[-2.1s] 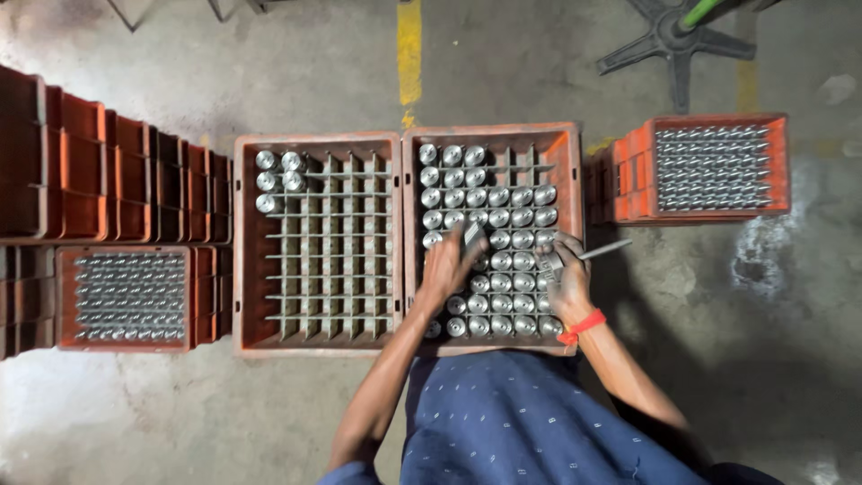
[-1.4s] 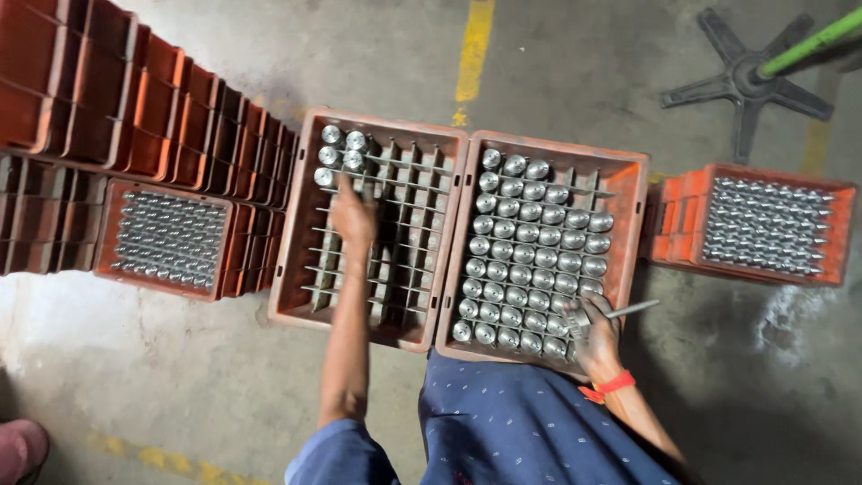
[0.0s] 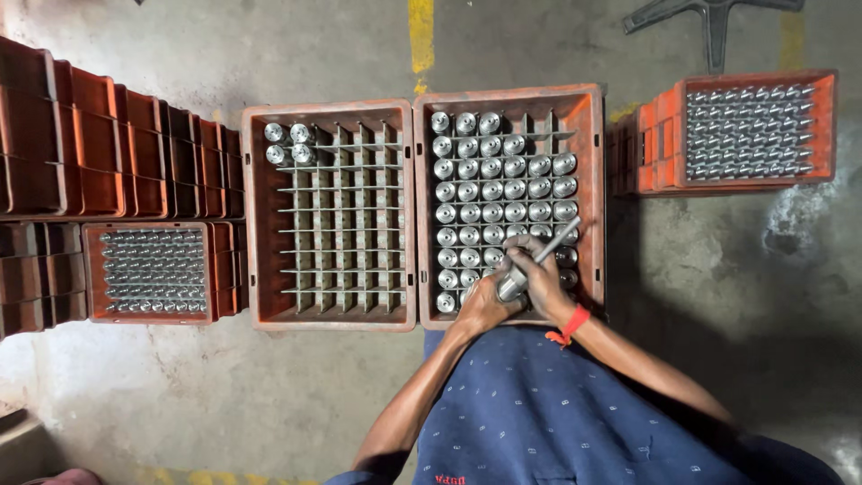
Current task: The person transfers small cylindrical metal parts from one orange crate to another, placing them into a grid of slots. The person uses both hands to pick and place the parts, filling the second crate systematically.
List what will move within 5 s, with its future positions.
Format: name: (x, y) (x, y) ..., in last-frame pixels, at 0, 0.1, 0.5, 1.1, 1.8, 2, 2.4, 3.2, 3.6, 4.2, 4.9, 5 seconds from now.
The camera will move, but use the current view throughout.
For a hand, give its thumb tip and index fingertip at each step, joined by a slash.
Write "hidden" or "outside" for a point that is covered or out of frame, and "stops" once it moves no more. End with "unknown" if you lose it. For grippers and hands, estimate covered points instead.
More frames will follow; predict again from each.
metal gauge tool with rod handle: (545, 251) (559, 245) (602, 239) (594, 253) (553, 242) (550, 232) (553, 240) (595, 248) (579, 254) (549, 250) (578, 240) (611, 232)
cylindrical metal part: (512, 283) (514, 279) (513, 132) (515, 120) stops
cylindrical metal part: (303, 155) (303, 155) (303, 155) (303, 155) (432, 231) (492, 266) (511, 274) (554, 140) stops
cylindrical metal part: (276, 155) (276, 155) (276, 155) (276, 155) (276, 155) (276, 155) (276, 155) (276, 155) (277, 158) (423, 248) (506, 277) (500, 232)
left hand: (524, 305)/(514, 274) (523, 304)/(513, 282) (494, 156)/(502, 110) (312, 147)/(278, 127) (460, 236)/(444, 251) (499, 275)/(489, 254) (524, 295)/(511, 271) (441, 171)/(436, 152) (261, 143)/(260, 129) (452, 252)/(448, 258) (520, 291)/(499, 263) (512, 245)/(488, 215)
right hand: (513, 254)/(510, 248) (528, 245)/(528, 237) (576, 224)/(578, 217) (582, 230)/(571, 240) (523, 240)/(517, 233) (517, 231)/(515, 223) (521, 238)/(517, 231) (569, 234)/(566, 227) (564, 240)/(551, 252) (529, 239)/(516, 239) (561, 227)/(547, 228) (596, 213)/(578, 215)

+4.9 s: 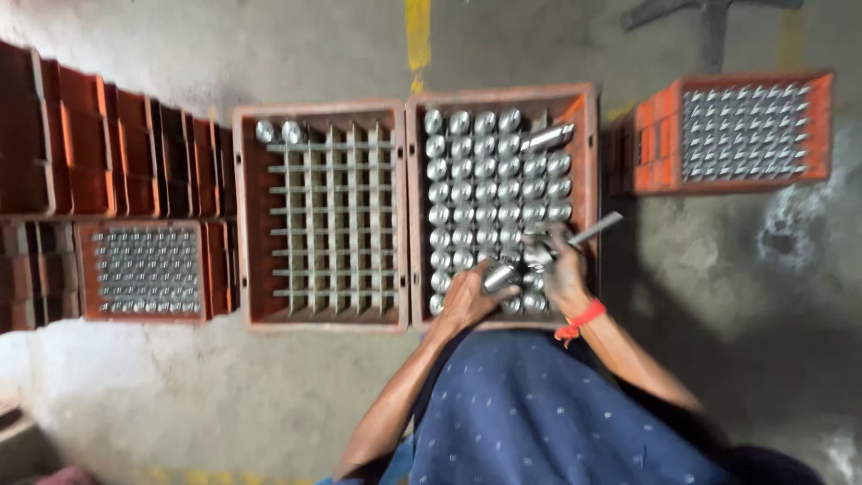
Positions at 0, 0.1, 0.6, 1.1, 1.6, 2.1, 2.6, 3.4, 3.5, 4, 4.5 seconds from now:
metal gauge tool with rod handle: (574, 240) (607, 232) (603, 259) (594, 264) (605, 273) (593, 310) (575, 260) (661, 252) (663, 260) (632, 287) (614, 303)
cylindrical metal part: (500, 278) (494, 232) (540, 119) stops
cylindrical metal part: (292, 132) (292, 132) (292, 132) (292, 132) (292, 132) (285, 153) (503, 284) (522, 215) (529, 165) (564, 141) (564, 141)
left hand: (515, 291)/(494, 263) (507, 245)/(483, 214) (523, 156)/(542, 118) (560, 139)/(569, 111) (319, 140)/(285, 125) (309, 155)/(283, 148) (519, 297)/(508, 276) (536, 223)/(511, 196) (537, 171)/(514, 140) (463, 163)/(454, 151) (295, 122)/(258, 99)
right hand: (556, 227)/(542, 228) (591, 212)/(574, 214) (593, 241)/(578, 242) (585, 246)/(568, 247) (593, 257)/(576, 257) (578, 292)/(563, 292) (562, 243)/(540, 244) (651, 230)/(630, 227) (653, 238)/(632, 235) (620, 265)/(606, 261) (606, 283)/(589, 278)

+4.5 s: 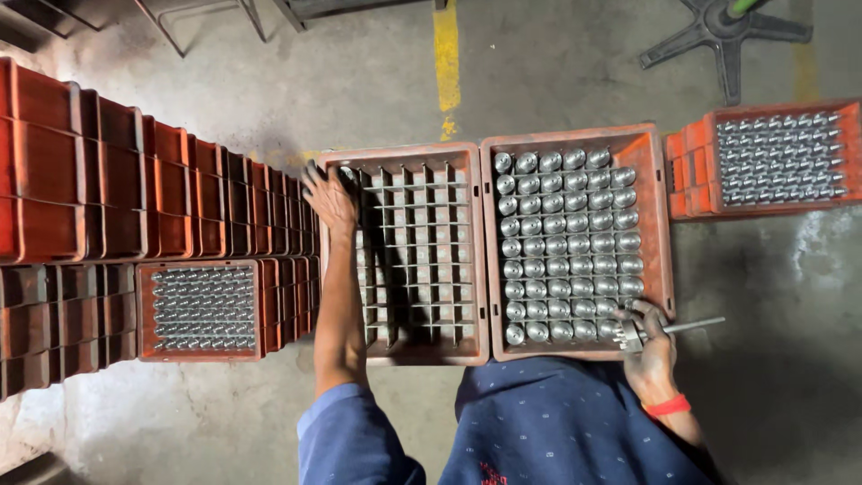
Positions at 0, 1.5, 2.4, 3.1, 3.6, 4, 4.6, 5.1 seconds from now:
orange crate with grid of metal parts: (576, 244) (576, 244) (576, 244) (559, 240) (591, 268) (598, 287) (582, 322) (687, 320)
metal gauge tool with rod handle: (665, 330) (710, 291) (594, 295) (566, 369) (664, 336) (670, 244) (638, 328) hidden
cylindrical metal part: (575, 181) (575, 181) (575, 181) (575, 181) (578, 232) (559, 307) (627, 303) (722, 236)
cylindrical metal part: (574, 159) (574, 159) (574, 159) (574, 159) (559, 219) (536, 312) (616, 306) (710, 237)
cylindrical metal part: (599, 179) (599, 179) (599, 179) (599, 179) (597, 215) (555, 285) (620, 283) (717, 221)
cylindrical metal part: (598, 158) (598, 158) (598, 158) (598, 158) (579, 200) (532, 288) (609, 283) (705, 220)
cylindrical metal part: (624, 176) (624, 176) (624, 176) (624, 176) (598, 193) (541, 260) (606, 265) (701, 213)
cylindrical metal part: (346, 176) (565, 244) (607, 159) (607, 159) (548, 161) (479, 259) (525, 289) (635, 244)
left hand: (351, 166)/(318, 147) (578, 257)/(556, 227) (582, 306)/(571, 265) (507, 363)/(514, 348) (625, 385)/(618, 361) (476, 304)/(456, 308) (461, 351)/(463, 357) (569, 416)/(563, 425)
right hand: (656, 310)/(637, 306) (697, 267)/(677, 266) (577, 339)/(577, 331) (546, 347)/(539, 350) (640, 335)/(632, 343) (663, 264)/(682, 258) (643, 349)/(650, 339) (731, 333)/(728, 323)

